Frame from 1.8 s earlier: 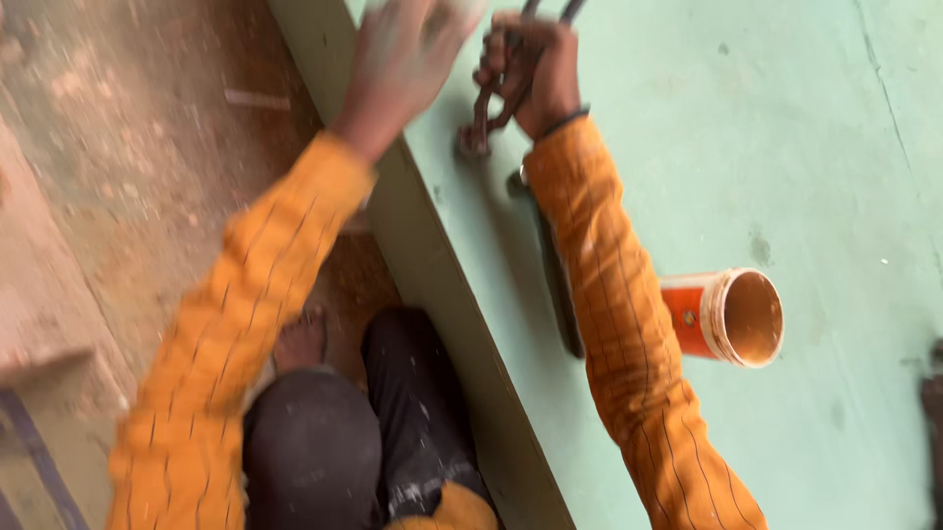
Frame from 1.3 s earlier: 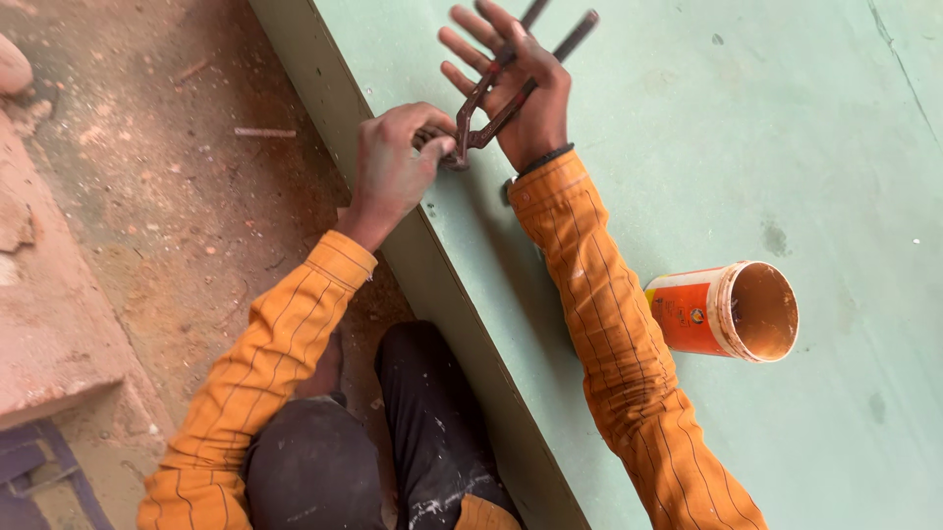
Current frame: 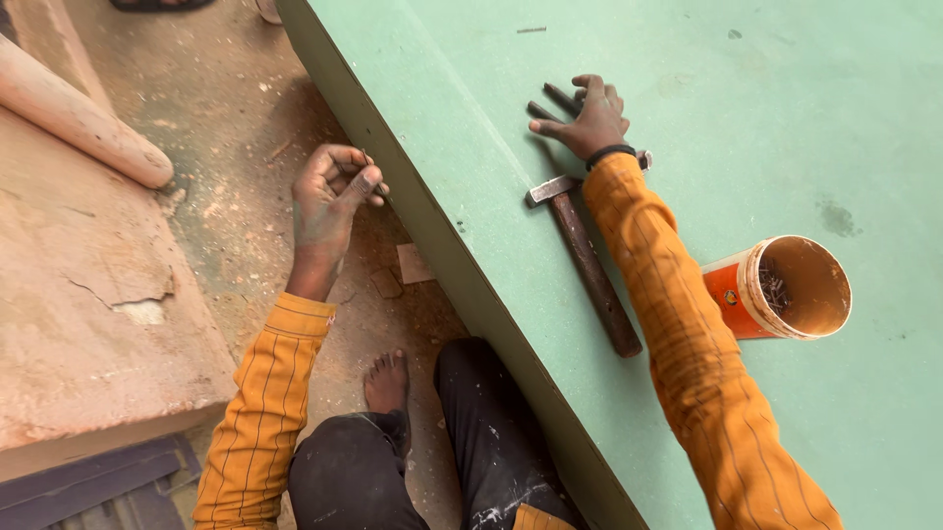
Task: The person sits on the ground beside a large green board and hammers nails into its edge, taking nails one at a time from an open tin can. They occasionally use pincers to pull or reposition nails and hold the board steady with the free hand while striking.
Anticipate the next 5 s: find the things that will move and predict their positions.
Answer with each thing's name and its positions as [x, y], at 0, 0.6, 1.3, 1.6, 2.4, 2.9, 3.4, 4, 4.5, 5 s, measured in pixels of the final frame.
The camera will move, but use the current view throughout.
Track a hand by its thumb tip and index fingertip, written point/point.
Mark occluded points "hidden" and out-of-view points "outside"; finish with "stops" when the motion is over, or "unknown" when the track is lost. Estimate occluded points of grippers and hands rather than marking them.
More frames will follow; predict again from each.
metal pincers: [578, 115] [602, 143] stops
wooden-handled hammer: [586, 265] [586, 265] [586, 265] [586, 265] [586, 265] [586, 265] [586, 265] [586, 265] [597, 277] [575, 325]
small steel nail: [368, 159] [393, 149] [428, 201] [447, 229] [442, 225] hidden hidden [468, 220] [475, 221] [476, 225]
left hand: [375, 165]/[367, 161] [382, 163]/[384, 161] [434, 243]/[447, 235] [437, 242]/[441, 236] [443, 238]/[439, 233] [449, 223]/[447, 218] [451, 226]/[448, 223] [472, 228]/[471, 223] [473, 226]/[477, 224] [468, 231]/[478, 226]
right hand: [531, 124]/[574, 82] [579, 269]/[600, 238] [581, 258]/[586, 241] [577, 255]/[581, 240] [576, 251]/[581, 236] [581, 252]/[586, 238] [585, 252]/[590, 240] [589, 252]/[595, 239] [593, 292]/[590, 289] [587, 360]/[564, 344]

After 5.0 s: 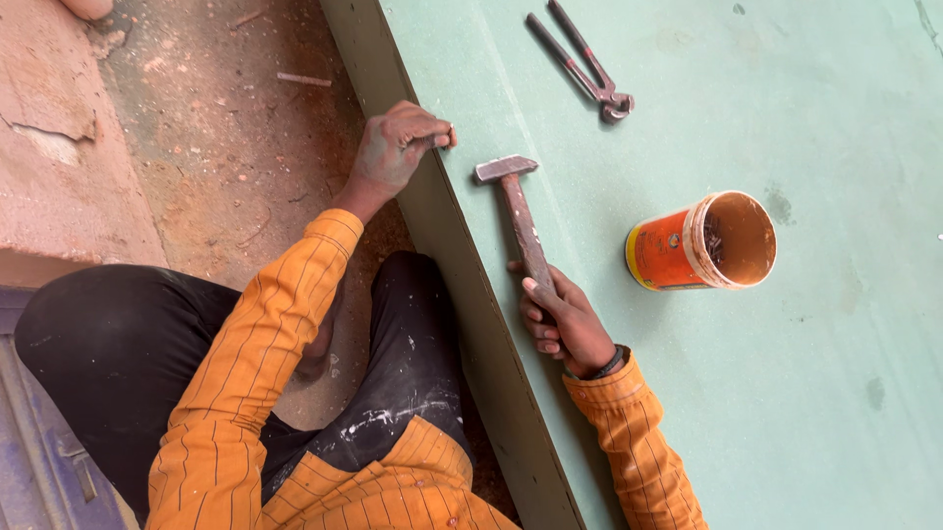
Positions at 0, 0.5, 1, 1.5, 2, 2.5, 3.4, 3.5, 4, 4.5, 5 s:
wooden-handled hammer: [528, 240] [532, 205] [547, 170] [512, 173] [551, 146] [538, 160] [589, 133] [528, 155] [494, 190] [503, 182] [505, 179]
right hand: [530, 282]/[511, 268] [533, 271]/[520, 268] [536, 251]/[527, 241] [521, 249]/[533, 237] [545, 232]/[549, 215] [531, 242]/[539, 229] [549, 237]/[557, 230] [528, 239]/[542, 234] [516, 252]/[529, 233] [517, 248]/[529, 241] [522, 254]/[533, 245]

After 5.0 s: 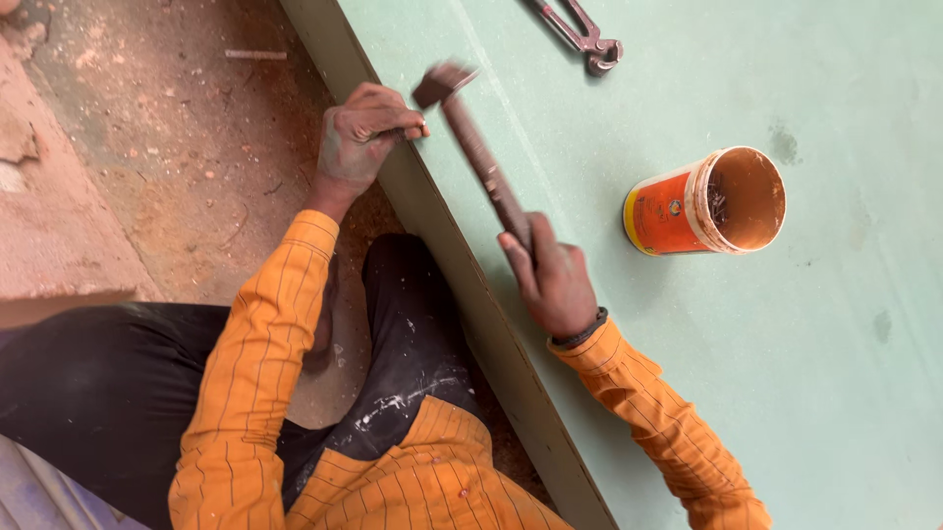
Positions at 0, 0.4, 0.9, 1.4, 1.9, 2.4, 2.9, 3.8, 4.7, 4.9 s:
wooden-handled hammer: [485, 165] [499, 164] [494, 169] [535, 151] [532, 147] [532, 150] [533, 153] [467, 189] [441, 227] [483, 248]
left hand: [410, 129]/[424, 123] [412, 127]/[421, 122] [408, 123]/[424, 119] [403, 144]/[374, 104] [455, 189]/[400, 159] [446, 163]/[387, 134] [463, 183]/[405, 156] [497, 237]/[445, 206] [508, 271]/[448, 229] [445, 228]/[426, 192]
right hand: [513, 237]/[523, 226] [518, 232]/[530, 228] [511, 241]/[523, 238] [537, 199]/[533, 218] [535, 201]/[531, 220] [534, 198]/[528, 218] [535, 196]/[528, 216] [517, 253]/[501, 205] [512, 265]/[451, 219] [538, 284]/[540, 239]

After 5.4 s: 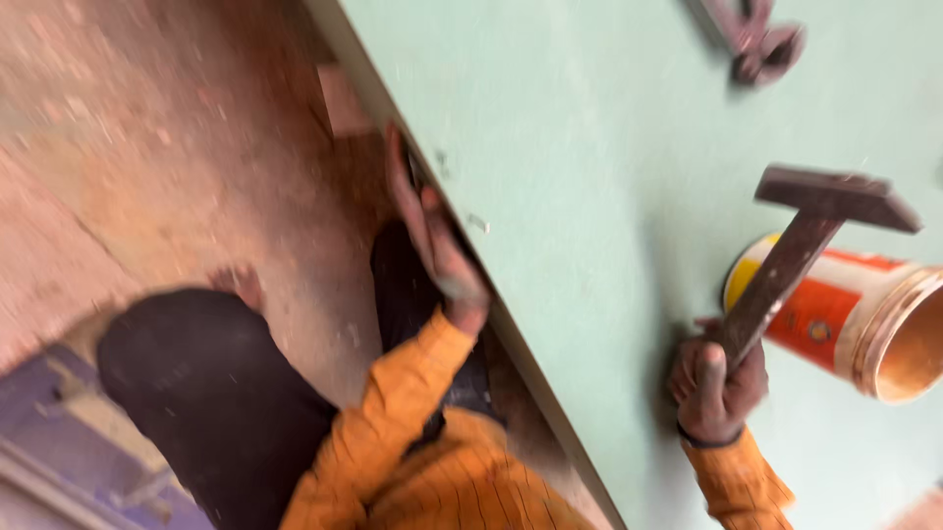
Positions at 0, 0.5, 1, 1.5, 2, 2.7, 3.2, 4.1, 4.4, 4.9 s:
wooden-handled hammer: [781, 272] [689, 283] [716, 252] [685, 234] [631, 251] [610, 240] outside outside outside outside
left hand: [425, 203]/[395, 138] [443, 216]/[411, 145] [542, 285]/[467, 225] [542, 277]/[466, 219] [558, 262]/[456, 211] [554, 266]/[454, 208] [548, 264]/[453, 209] stops
right hand: [718, 347]/[701, 323] [662, 333]/[673, 308] [675, 324]/[680, 296] [668, 320]/[709, 263] [630, 317]/[661, 266] [639, 330]/[655, 295] [691, 336]/[708, 301] [637, 323]/[639, 298] [729, 310]/[722, 314] [684, 311]/[684, 289]

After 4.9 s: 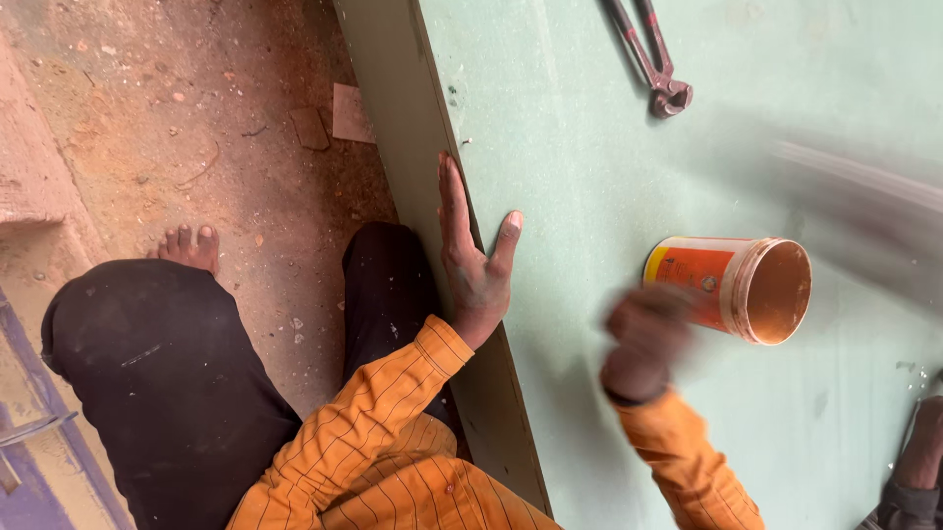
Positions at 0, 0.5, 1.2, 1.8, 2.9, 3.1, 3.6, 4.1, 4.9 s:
wooden-handled hammer: [788, 236] [542, 215] [746, 187] [562, 208] [623, 317] stops
left hand: [517, 216]/[447, 163] [520, 217]/[450, 164] [524, 213]/[455, 159] [521, 202]/[451, 149] [682, 229]/[683, 234] [711, 231]/[707, 239] [694, 244]/[659, 241] [454, 223]/[465, 211] [509, 186]/[509, 177]
right hand: [614, 288]/[615, 271] [587, 288]/[594, 272] [573, 277]/[582, 277] [564, 284]/[587, 289] [616, 365]/[627, 356] [615, 368]/[626, 357] [594, 352]/[626, 341] [602, 321]/[630, 314] [603, 341]/[632, 334]

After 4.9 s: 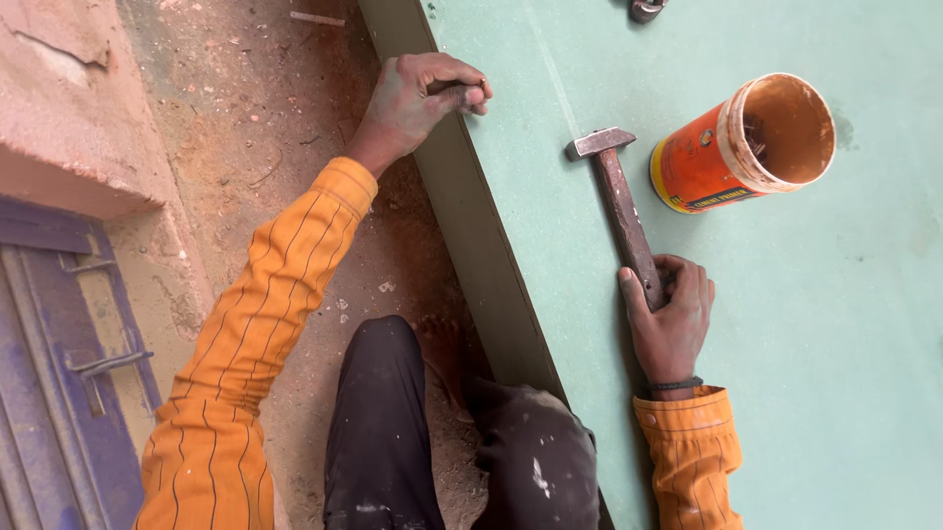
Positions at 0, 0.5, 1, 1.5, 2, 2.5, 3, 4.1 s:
wooden-handled hammer: [623, 218] [623, 218] [623, 218] [616, 245] [577, 189] [591, 177] [591, 181] [661, 180]
small steel nail: [480, 85] [500, 137] [492, 126] [492, 125] [496, 127] [501, 130] [504, 144] [498, 140]
left hand: [487, 100]/[487, 94] [501, 147]/[501, 141] [493, 136]/[487, 133] [497, 136]/[493, 133] [497, 137]/[496, 139] [498, 137]/[499, 136] [495, 146]/[502, 142] [490, 146]/[497, 141]
right hand: [623, 272]/[655, 263] [624, 277]/[657, 267] [623, 274]/[656, 265] [623, 294]/[596, 295] [587, 270]/[591, 263] [589, 265]/[598, 249] [595, 276]/[614, 258] [615, 275]/[632, 269]

